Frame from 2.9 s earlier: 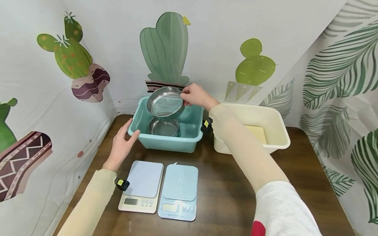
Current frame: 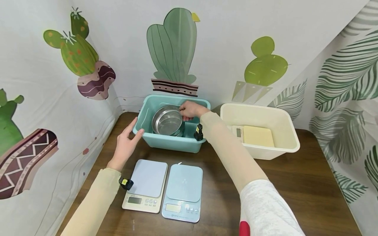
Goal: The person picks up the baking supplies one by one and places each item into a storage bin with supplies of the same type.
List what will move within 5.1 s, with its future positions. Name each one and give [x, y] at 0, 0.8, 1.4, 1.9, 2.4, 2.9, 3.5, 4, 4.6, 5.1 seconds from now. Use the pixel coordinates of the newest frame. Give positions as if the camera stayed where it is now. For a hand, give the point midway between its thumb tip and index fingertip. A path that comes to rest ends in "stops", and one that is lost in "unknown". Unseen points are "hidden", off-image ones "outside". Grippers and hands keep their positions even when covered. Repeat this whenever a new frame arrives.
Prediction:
right hand: [180, 115] [178, 109] [184, 105] [193, 112] [212, 118] [236, 121] [258, 130] [278, 138] [300, 139] [300, 140]

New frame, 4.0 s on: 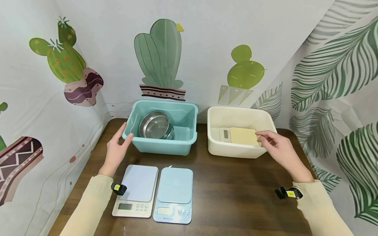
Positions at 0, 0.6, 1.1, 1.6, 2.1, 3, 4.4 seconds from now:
left hand: [129, 128] [129, 128] [129, 128] [120, 129] [118, 145] [127, 169] [127, 178]
right hand: [260, 136] [279, 137] stops

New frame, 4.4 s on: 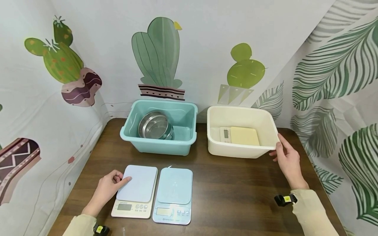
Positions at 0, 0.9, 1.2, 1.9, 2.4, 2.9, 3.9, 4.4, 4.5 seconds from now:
left hand: [126, 179] [126, 178] [125, 177] [127, 174] [125, 179] [125, 180] [120, 186] [119, 190] [119, 190]

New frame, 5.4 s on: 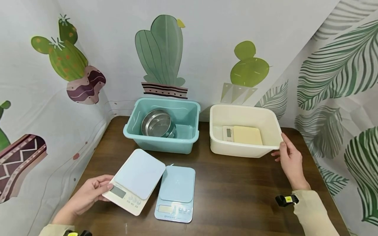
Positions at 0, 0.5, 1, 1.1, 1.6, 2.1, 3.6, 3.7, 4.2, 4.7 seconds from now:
white kitchen scale with lavender top: [136, 181] [147, 180] [157, 179] [159, 177] [167, 169] [180, 152] [227, 121] [229, 120] [238, 121] [244, 118]
left hand: [115, 184] [126, 183] [136, 180] [137, 178] [146, 168] [158, 150] [209, 109] [213, 108] [224, 108] [232, 105]

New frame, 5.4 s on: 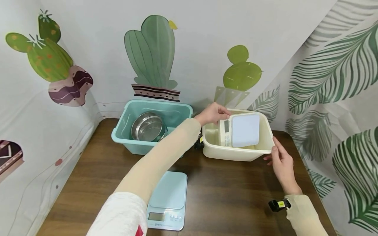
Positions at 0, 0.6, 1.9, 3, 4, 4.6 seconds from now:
white kitchen scale with lavender top: [240, 130] [241, 133] [240, 135] [237, 138] stops
left hand: [231, 116] [232, 120] [225, 123] [240, 122] [204, 157] [173, 175]

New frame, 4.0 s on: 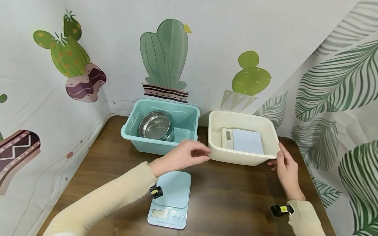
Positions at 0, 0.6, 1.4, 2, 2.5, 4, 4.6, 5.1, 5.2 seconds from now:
light blue kitchen scale: [170, 199] [170, 199] [170, 199] [170, 199] [171, 198] [171, 192] [172, 191] stops
left hand: [211, 157] [179, 173] [156, 183] [154, 200] [156, 198] [157, 190] stops

